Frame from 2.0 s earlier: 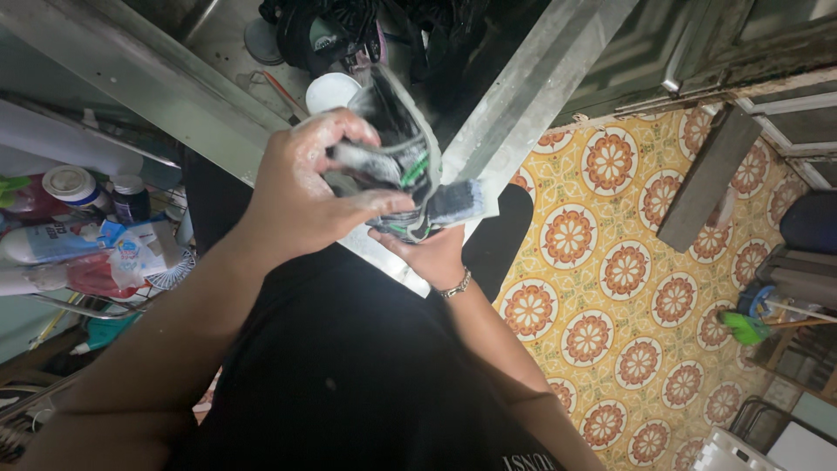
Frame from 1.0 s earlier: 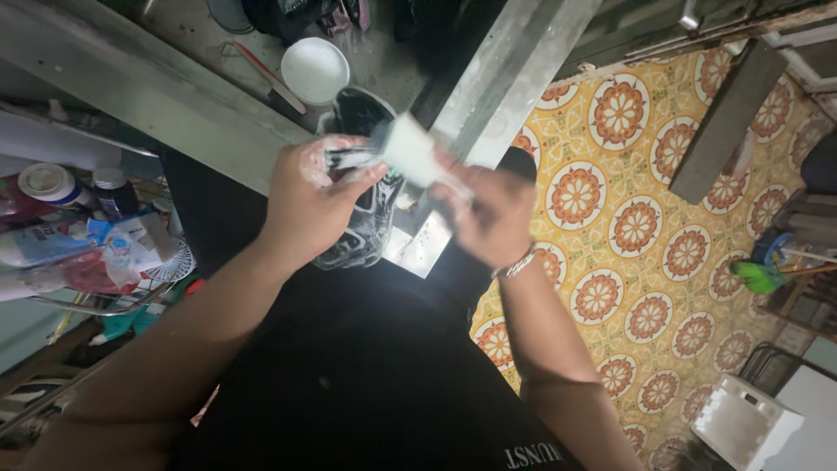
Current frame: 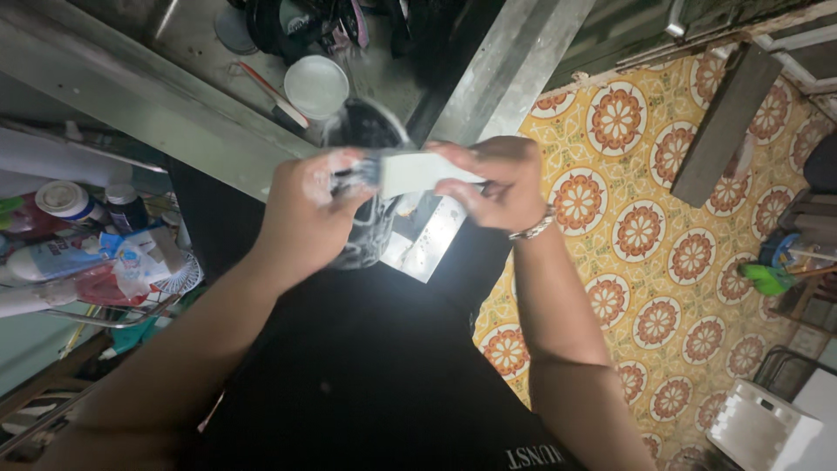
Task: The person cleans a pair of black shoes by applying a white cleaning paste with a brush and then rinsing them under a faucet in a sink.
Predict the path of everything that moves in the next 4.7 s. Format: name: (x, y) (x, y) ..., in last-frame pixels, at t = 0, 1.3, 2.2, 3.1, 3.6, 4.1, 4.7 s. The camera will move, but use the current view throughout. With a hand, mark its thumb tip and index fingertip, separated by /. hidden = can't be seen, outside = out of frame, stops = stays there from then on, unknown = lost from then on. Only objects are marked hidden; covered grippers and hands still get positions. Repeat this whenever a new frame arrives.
black sandal with grey and green sole: (364, 183) (339, 141) (374, 146) (366, 145) (360, 140) (372, 159) (332, 67)
white scrub brush with blue bristles: (413, 173) (425, 120) (392, 139) (410, 138) (437, 110) (416, 153) (394, 5)
left hand: (377, 188)/(384, 168) (361, 151)/(370, 126) (373, 151)/(381, 131) (379, 148)/(381, 127) (365, 143)/(368, 119) (351, 133)/(351, 118) (317, 43)/(318, 24)
right hand: (445, 183)/(441, 149) (430, 131)/(432, 90) (420, 156)/(424, 117) (434, 151)/(448, 112) (433, 132)/(442, 102) (418, 176)/(428, 141) (423, 58)/(434, 19)

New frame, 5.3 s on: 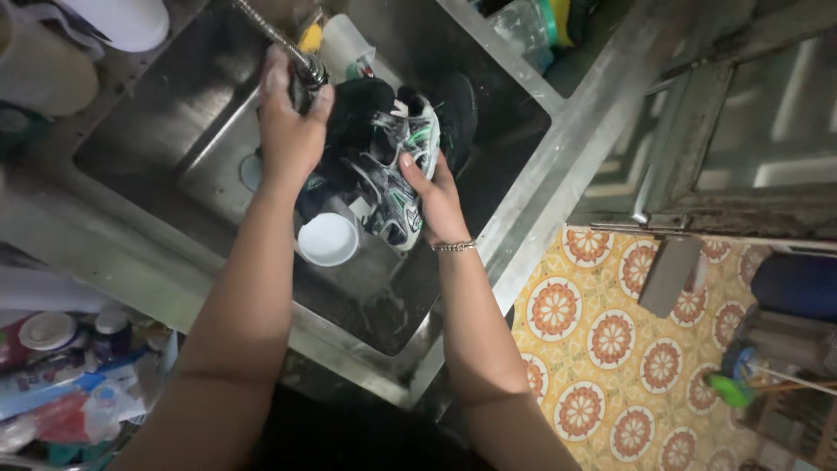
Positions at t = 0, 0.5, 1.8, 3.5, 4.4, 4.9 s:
black sandal with grey and green sole: (400, 170) (392, 176) (395, 170) (340, 147) (360, 278) (404, 315)
white scrub brush with blue bristles: (358, 209) (358, 209) (358, 209) hidden hidden (468, 270)
flexible metal faucet with spray head: (310, 69) (364, 86) (357, 111) hidden hidden hidden
left hand: (319, 90)/(272, 46) (347, 116)/(331, 73) (329, 128)/(316, 103) (343, 182)/(327, 121) (346, 322)/(344, 264) (403, 347)/(419, 297)
right hand: (406, 156)/(409, 136) (392, 158)/(397, 138) (395, 160)/(417, 119) (384, 202)/(396, 203) (363, 254)/(361, 236) (470, 298)/(476, 264)

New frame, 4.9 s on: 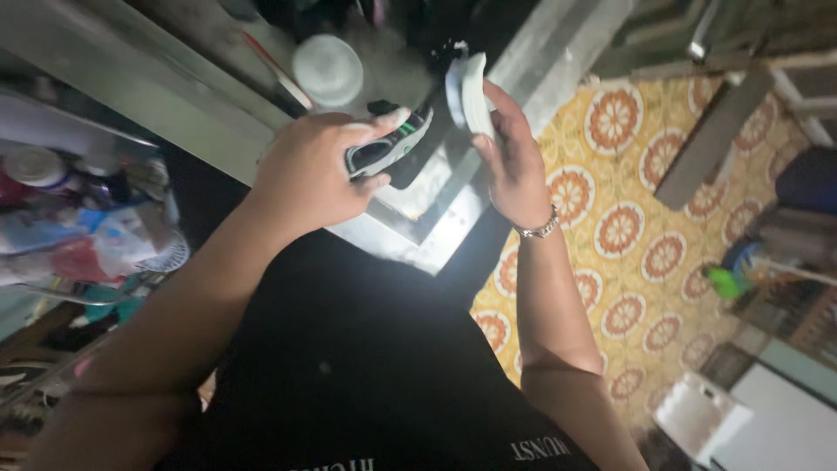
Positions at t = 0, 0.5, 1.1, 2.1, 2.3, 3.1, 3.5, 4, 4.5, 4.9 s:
black sandal with grey and green sole: (386, 141) (398, 153) (401, 153) (398, 156) (401, 157) (400, 155) (401, 152) (401, 163) (411, 167) (407, 171)
white scrub brush with blue bristles: (468, 94) (455, 155) (449, 150) (430, 173) (455, 153) (450, 152) (449, 151) (455, 167) (463, 170) (444, 191)
left hand: (385, 181)/(405, 118) (385, 184)/(419, 134) (392, 181)/(418, 134) (390, 185)/(417, 132) (390, 186)/(420, 133) (393, 181)/(420, 131) (392, 179)/(421, 125) (386, 186)/(429, 138) (390, 190)/(436, 149) (392, 195)/(437, 152)
right hand: (468, 138)/(479, 93) (453, 178)/(469, 144) (444, 167)/(451, 134) (435, 184)/(440, 151) (443, 173)/(449, 144) (435, 176)/(444, 143) (436, 173)/(453, 139) (451, 179)/(463, 149) (452, 187)/(459, 155) (450, 195)/(455, 163)

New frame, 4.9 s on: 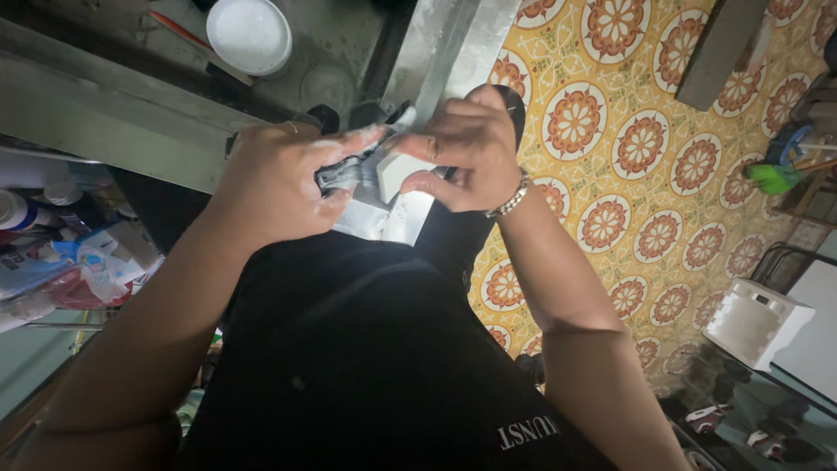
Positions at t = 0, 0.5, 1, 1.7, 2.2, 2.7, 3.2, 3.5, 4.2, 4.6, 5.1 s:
black sandal with grey and green sole: (353, 160) (361, 163) (363, 179) (348, 156) (337, 153) (324, 181) (223, 209) (226, 218) (241, 220) (252, 212) (282, 207)
white scrub brush with blue bristles: (403, 173) (436, 131) (470, 99) (427, 157) (384, 208) (390, 148) (354, 135) (308, 149) (305, 193) (330, 145) (376, 86)
left hand: (345, 189)/(381, 131) (340, 195)/(380, 143) (346, 199)/(368, 159) (394, 188)/(390, 116) (388, 209)/(388, 161) (363, 225)/(342, 213) (248, 256)/(160, 232) (259, 274)/(188, 207) (255, 277)/(225, 227) (263, 285)/(244, 231) (244, 269)/(241, 228)
right hand: (411, 177)/(410, 138) (423, 158)/(424, 115) (448, 130)/(461, 94) (425, 182)/(439, 127) (404, 217)/(407, 173) (382, 170)/(392, 119) (350, 160)/(358, 111) (314, 175)/(324, 131) (319, 217)/(323, 179) (331, 171)/(345, 131) (381, 106)/(390, 85)

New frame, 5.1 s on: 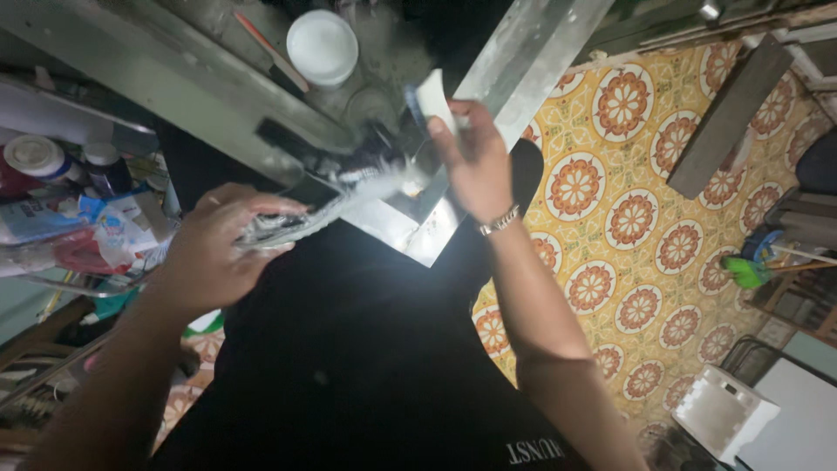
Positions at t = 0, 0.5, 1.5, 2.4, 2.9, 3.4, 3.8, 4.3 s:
black sandal with grey and green sole: (327, 196) (328, 141) (328, 126) outside outside outside outside outside
white scrub brush with blue bristles: (432, 105) (465, 118) (426, 87) hidden hidden hidden hidden hidden
left hand: (279, 248)/(287, 208) (326, 172)/(266, 98) (352, 171)/(269, 96) outside outside outside outside outside
right hand: (435, 122)/(442, 107) (464, 167)/(413, 134) (412, 97)/(402, 91) outside outside outside outside outside

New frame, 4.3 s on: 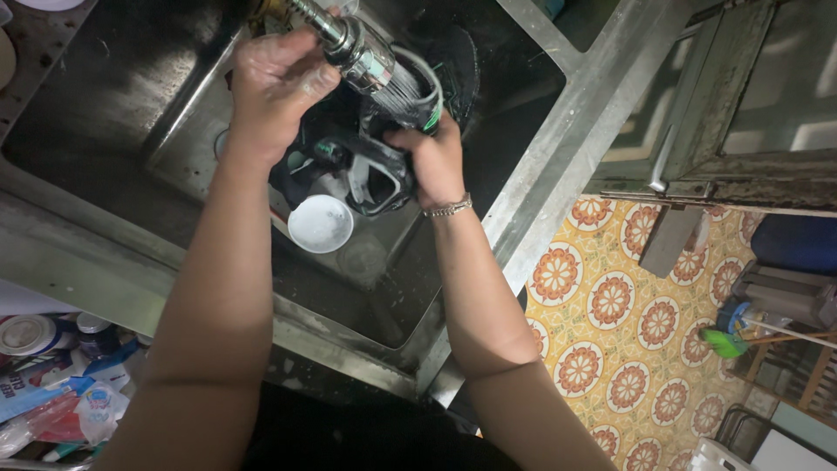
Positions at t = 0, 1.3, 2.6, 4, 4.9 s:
black sandal with grey and green sole: (390, 133) (419, 101) (400, 125) (395, 105) (388, 121)
flexible metal faucet with spray head: (360, 58) (340, 82) (353, 69) (368, 63) (353, 64)
left hand: (340, 71)/(342, 30) (317, 92)/(302, 64) (326, 89)/(305, 39) (350, 75)/(339, 64) (368, 84)/(347, 59)
right hand: (393, 138)/(400, 104) (477, 72)/(436, 65) (387, 133)/(393, 97) (375, 128)/(418, 96) (363, 145)/(400, 89)

